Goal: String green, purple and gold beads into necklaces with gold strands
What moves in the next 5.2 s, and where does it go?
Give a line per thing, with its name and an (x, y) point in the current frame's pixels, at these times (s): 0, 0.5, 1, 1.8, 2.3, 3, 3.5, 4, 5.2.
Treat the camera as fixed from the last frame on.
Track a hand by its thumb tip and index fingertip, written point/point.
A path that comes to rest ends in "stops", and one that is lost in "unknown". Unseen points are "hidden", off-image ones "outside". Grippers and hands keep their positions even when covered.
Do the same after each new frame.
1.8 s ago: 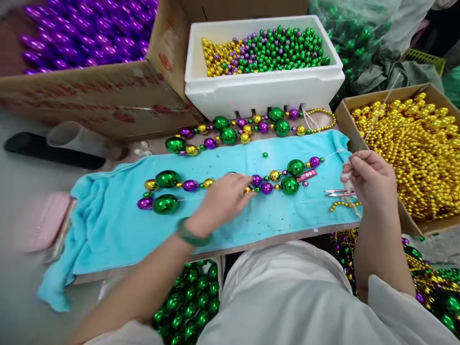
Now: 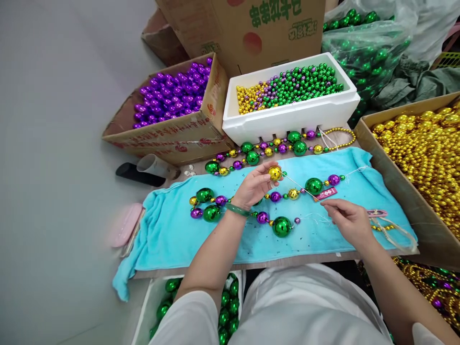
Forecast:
green, purple and gold bead necklace: (255, 206) (255, 206) (255, 206) (255, 206) (255, 206) (255, 206) (255, 206) (255, 206) (256, 195)
large gold bead: (275, 173) (284, 178) (298, 167) (291, 181) (319, 193) (318, 194) (316, 197) (306, 225) hidden
small green bead: (285, 173) (284, 171) (284, 169) (288, 165) (288, 165) (284, 164) (298, 189) (316, 221) hidden
long thin beading needle: (302, 188) (307, 192) (316, 184) (309, 194) (304, 180) (303, 180) (305, 177) (324, 144) hidden
left hand: (272, 176)/(277, 164) (287, 184)/(290, 162) (287, 174)/(289, 170) (286, 164)/(288, 164) (284, 165)/(289, 161) (281, 164)/(287, 160) (311, 179)/(313, 178) (308, 154)/(315, 141) (323, 214)/(323, 217)
right hand: (326, 207)/(321, 206) (327, 206)/(321, 204) (332, 199)/(328, 197) (324, 205)/(318, 201) (327, 203)/(323, 200) (328, 204)/(324, 201) (320, 207)/(319, 198) (328, 192)/(325, 193) (459, 143)/(452, 147)

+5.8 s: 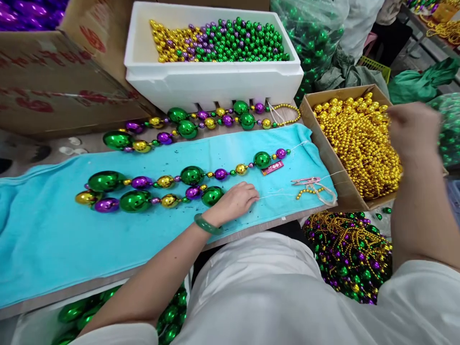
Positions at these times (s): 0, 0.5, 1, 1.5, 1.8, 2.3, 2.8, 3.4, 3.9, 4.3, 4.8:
green, purple and gold bead necklace: (192, 176) (191, 175) (195, 178) (197, 178) (197, 177) (199, 177) (201, 178) (194, 177) stops
large gold bead: hidden hidden (257, 188) (265, 191) (265, 193) hidden hidden (266, 193) hidden hidden hidden
small green bead: hidden hidden (268, 187) hidden hidden hidden hidden (277, 191) hidden hidden hidden
left hand: (258, 198)/(256, 203) (261, 198)/(264, 197) (287, 194)/(286, 195) (294, 200)/(291, 202) (290, 201)/(288, 203) (286, 199)/(288, 199) (280, 204)/(286, 200) (222, 191)/(228, 184) (285, 192)/(281, 192) (277, 194)/(275, 195) (283, 199)/(289, 197)
right hand: (393, 118)/(387, 118) (294, 153)/(291, 149) (278, 172)/(278, 174) (281, 189)/(282, 189) (282, 191)/(282, 194) (282, 189)/(282, 189) (276, 187)/(280, 186) (283, 181)/(286, 181) (284, 182)/(287, 182) (297, 171)/(298, 172) (280, 193)/(283, 192)

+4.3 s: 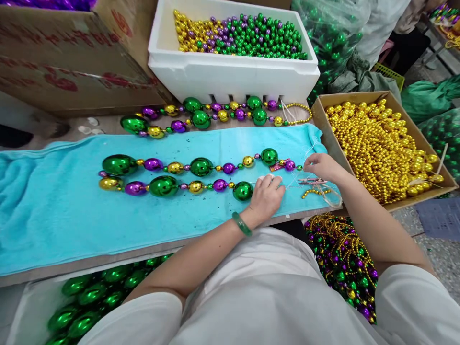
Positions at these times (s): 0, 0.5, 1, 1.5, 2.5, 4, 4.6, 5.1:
left hand: (283, 191)/(281, 192) (289, 195)/(294, 195) (288, 180)/(290, 182) (289, 179)/(289, 183) (287, 173)/(288, 174) (288, 177)/(286, 180) (290, 185)/(286, 168) (134, 174)/(139, 154)
right hand: (305, 170)/(306, 171) (286, 190)/(289, 189) (296, 183)/(298, 184) (340, 135)/(341, 132) (289, 182)/(283, 168) (304, 166)/(294, 158) (286, 173)/(291, 174) (289, 176)/(293, 179)

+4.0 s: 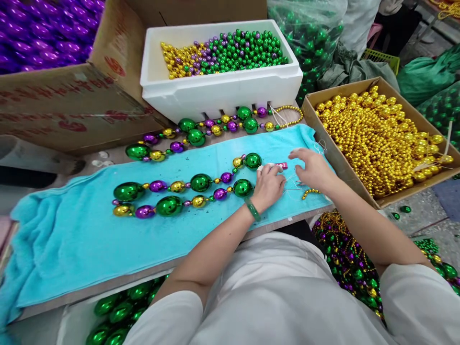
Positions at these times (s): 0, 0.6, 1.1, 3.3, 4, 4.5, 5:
green, purple and gold bead necklace: (200, 183) (199, 183) (203, 186) (152, 172) (152, 165) (160, 164) (163, 165)
large gold bead: hidden hidden (275, 189) (237, 172) hidden hidden hidden
small green bead: hidden (275, 180) (278, 188) hidden (257, 177) stops
left hand: (285, 181)/(284, 184) (288, 188)/(282, 172) (143, 198)/(145, 179) (119, 167)/(98, 167) (264, 172)/(265, 166) (236, 190)/(236, 187) (254, 172)/(254, 176)
right hand: (298, 168)/(288, 161) (282, 177)/(287, 177) (287, 180)/(291, 182) (264, 163)/(270, 165) (273, 155)/(273, 157) (275, 151)/(275, 151) (275, 149)/(277, 150)

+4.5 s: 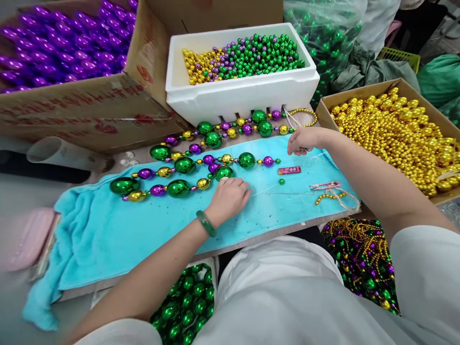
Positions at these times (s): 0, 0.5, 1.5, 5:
strand of small gold beads: (329, 196) (329, 196) (329, 196) (368, 189)
left hand: (251, 191)/(250, 189) (271, 176)/(270, 180) (243, 195)/(241, 182) unknown
right hand: (290, 154)/(291, 155) (290, 153)/(292, 154) (306, 196)/(302, 196) (328, 123)/(313, 147)

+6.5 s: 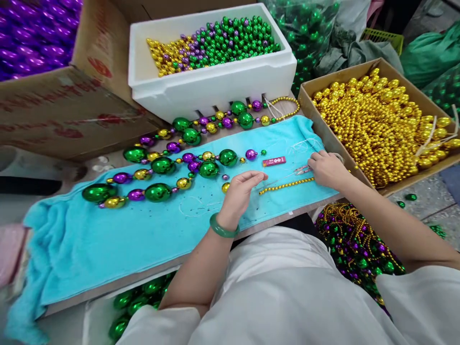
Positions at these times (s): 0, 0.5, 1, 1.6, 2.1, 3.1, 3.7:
metal thread snips with cord loop: (305, 170) (315, 146) (291, 188) (285, 187) (297, 181) (323, 166) (323, 166)
left hand: (265, 176)/(266, 177) (263, 171)/(263, 173) (272, 179)/(272, 184) (276, 187)/(277, 190) (275, 188)/(274, 190) (268, 182)/(268, 184) (261, 178)/(262, 180)
right hand: (315, 168)/(312, 168) (320, 152)/(319, 150) (291, 196)/(284, 190) (284, 192)/(277, 189) (292, 185)/(288, 180) (347, 216)/(347, 221) (257, 185)/(257, 182)

